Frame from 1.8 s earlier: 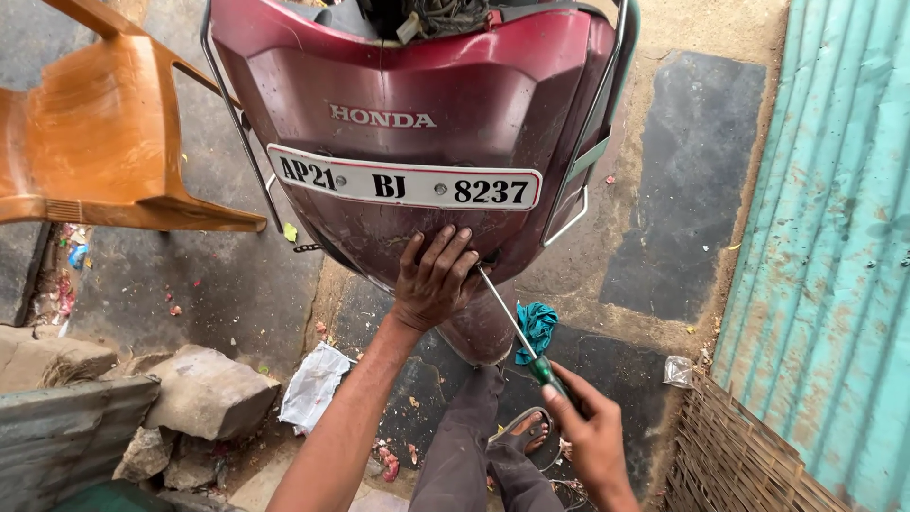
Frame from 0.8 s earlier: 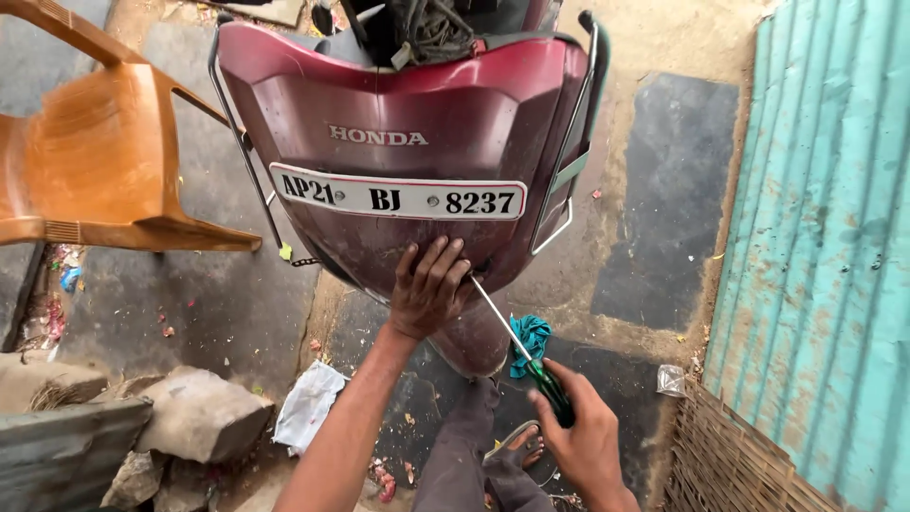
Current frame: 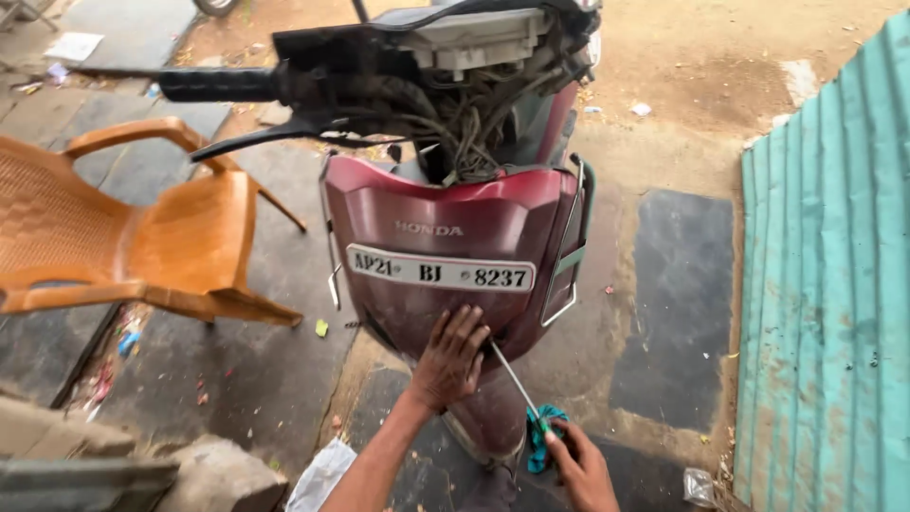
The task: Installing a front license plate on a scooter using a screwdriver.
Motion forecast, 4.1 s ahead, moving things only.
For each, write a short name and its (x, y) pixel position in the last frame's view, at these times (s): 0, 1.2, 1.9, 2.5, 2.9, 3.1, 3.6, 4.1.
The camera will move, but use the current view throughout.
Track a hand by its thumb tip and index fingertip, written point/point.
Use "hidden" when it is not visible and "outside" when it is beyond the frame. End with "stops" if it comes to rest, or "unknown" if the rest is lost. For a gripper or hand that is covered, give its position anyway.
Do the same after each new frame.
green-handled screwdriver: (529, 402) (548, 437) (559, 481) (540, 454) (515, 410) (515, 406) stops
left hand: (480, 353)/(482, 325) (380, 351)/(384, 362) (431, 331)/(373, 335) (453, 342)/(386, 324) (485, 354)/(421, 315) (486, 350)/(422, 314) stops
right hand: (548, 433)/(546, 425) (562, 478)/(569, 457) outside/(578, 504) (548, 494)/(560, 467) (524, 447)/(536, 422) (525, 441)/(536, 418) (534, 441)/(539, 412) (529, 439)/(535, 420)

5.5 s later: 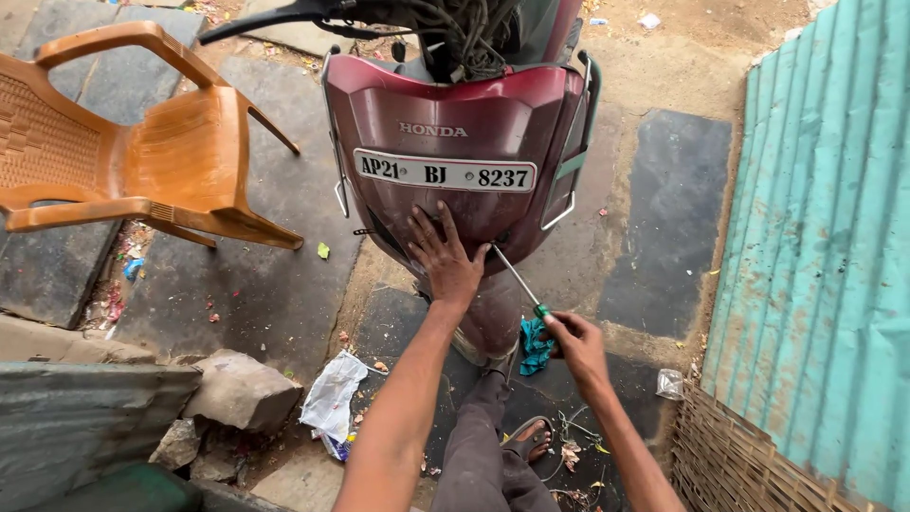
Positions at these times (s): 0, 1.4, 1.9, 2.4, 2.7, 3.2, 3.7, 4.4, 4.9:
green-handled screwdriver: (530, 294) (404, 272) (373, 211) (367, 210) (365, 215) (374, 218) (389, 216) (393, 222) (385, 297)
left hand: (489, 245)/(439, 205) (360, 239)/(353, 224) (357, 216)/(351, 220) (367, 216)/(360, 227) (362, 204)/(365, 230) (348, 204)/(374, 184) (347, 199)/(374, 177) (352, 203)/(376, 179) (369, 206)/(390, 175)
right hand: (549, 320)/(549, 314) (387, 283)/(403, 280) (358, 213)/(374, 223) (363, 206)/(376, 217) (353, 221)/(365, 207) (357, 209)/(369, 211) (366, 210)/(375, 224) (369, 209)/(381, 225) (370, 282)/(376, 298)

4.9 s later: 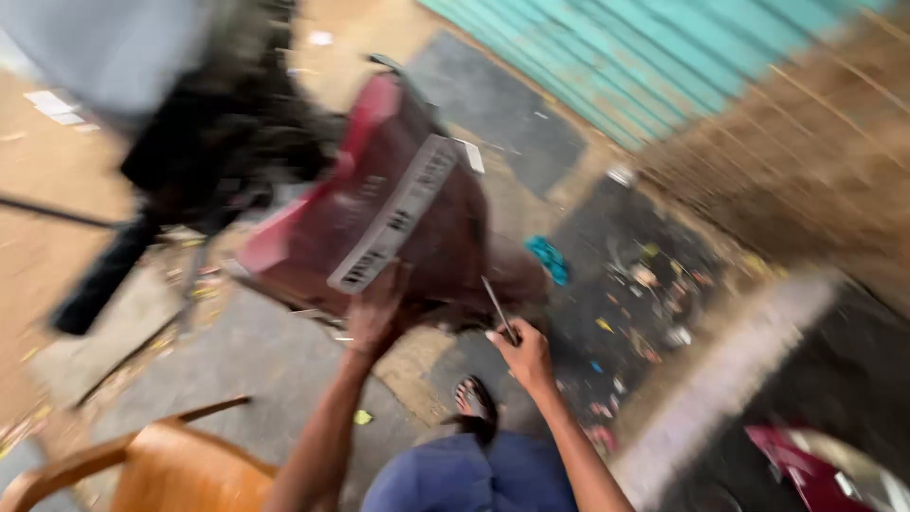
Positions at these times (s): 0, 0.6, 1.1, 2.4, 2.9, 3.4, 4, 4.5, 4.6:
green-handled screwdriver: (505, 321) outside (685, 443) (362, 218) (355, 231) (522, 172) (589, 343) (497, 356) (489, 352)
left hand: (414, 301)/(402, 263) (376, 316)/(375, 285) (400, 361)/(375, 322) unknown
right hand: (486, 330)/(501, 332) outside (658, 433)/(655, 428) (364, 222)/(359, 219) (361, 235)/(360, 232) (496, 160)/(492, 162) (561, 330)/(554, 325) (470, 364)/(469, 354) (458, 356)/(459, 345)

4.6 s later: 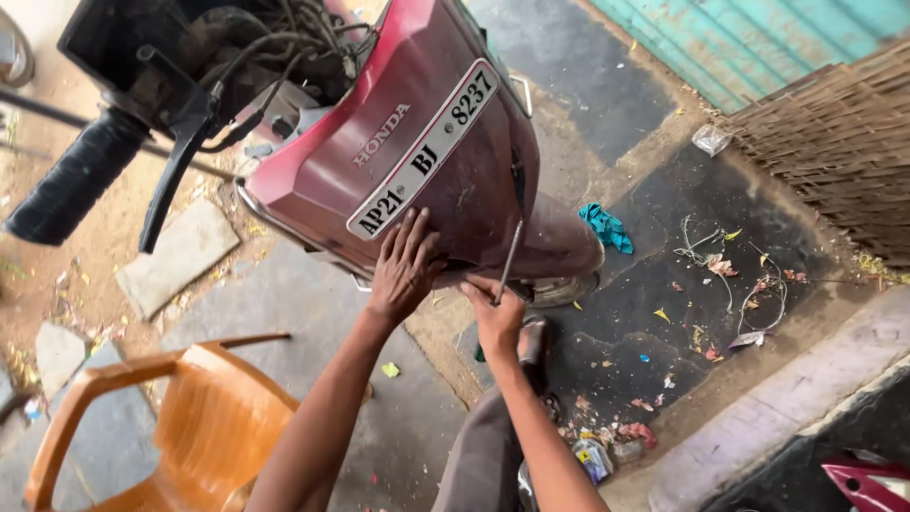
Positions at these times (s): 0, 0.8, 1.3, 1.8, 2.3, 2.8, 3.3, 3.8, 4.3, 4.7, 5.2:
green-handled screwdriver: (500, 292) (477, 281) (479, 282) (480, 283) (483, 283) (478, 282) (482, 279) (481, 276) (481, 275) (478, 270) (477, 266)
left hand: (444, 264)/(435, 233) (427, 264)/(430, 236) (427, 263)/(426, 238) (428, 262)/(429, 236) (432, 267)/(430, 222) (434, 263)/(439, 227) (433, 261)/(441, 224) (435, 257)/(446, 223) (432, 254)/(440, 217) (439, 266)/(445, 264) (443, 260)/(451, 270)
right hand: (465, 288)/(469, 277) (447, 270)/(450, 262) (448, 269)/(452, 260) (449, 272)/(453, 263) (452, 271)/(456, 262) (450, 270)/(453, 263) (449, 268)/(453, 259) (450, 265)/(453, 255) stops

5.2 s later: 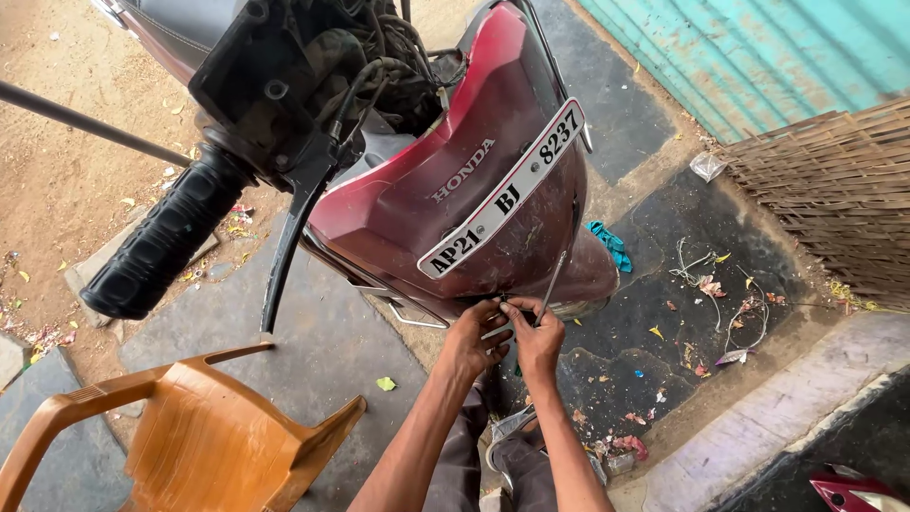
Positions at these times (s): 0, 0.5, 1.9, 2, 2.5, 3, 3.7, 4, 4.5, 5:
green-handled screwdriver: (540, 313) (546, 312) (523, 409) (524, 412) (520, 409) (516, 410) (518, 403) (516, 406) stops
left hand: (494, 300)/(499, 310) (500, 303)/(502, 310) (497, 317)/(503, 318) (497, 317)/(503, 319) (496, 317)/(503, 319) (496, 319)/(502, 321) (495, 319)/(503, 322) (493, 328)/(505, 328) (511, 361)/(521, 366) (509, 362)/(521, 363)
right hand: (507, 305)/(510, 304) (508, 309)/(517, 312) (523, 449)/(535, 420) (522, 450)/(535, 420) (518, 448)/(529, 419) (520, 447)/(525, 419) (518, 438)/(535, 413) (518, 439)/(529, 413) (529, 439)/(527, 425) (529, 444)/(526, 423)

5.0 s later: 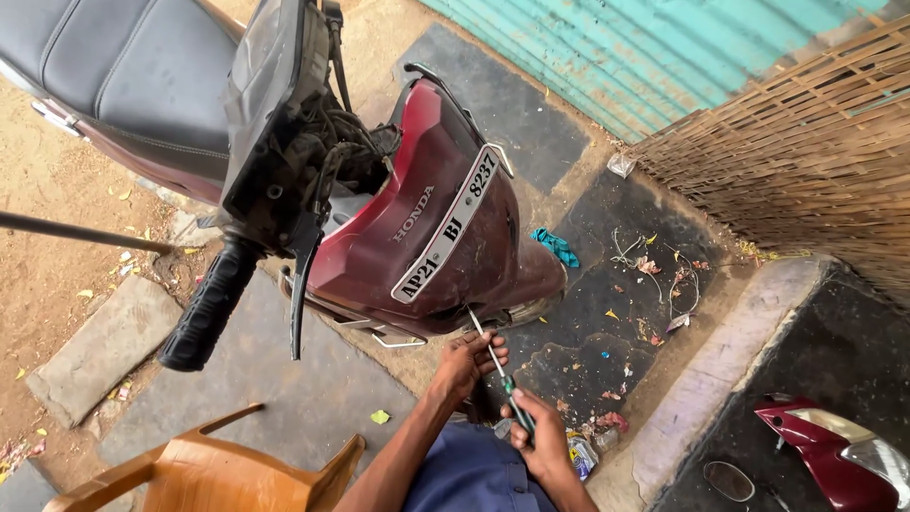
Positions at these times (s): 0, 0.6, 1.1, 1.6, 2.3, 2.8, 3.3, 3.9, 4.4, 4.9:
left hand: (485, 335)/(495, 334) (481, 331)/(494, 328) (479, 325)/(489, 327) (478, 317)/(488, 324) stops

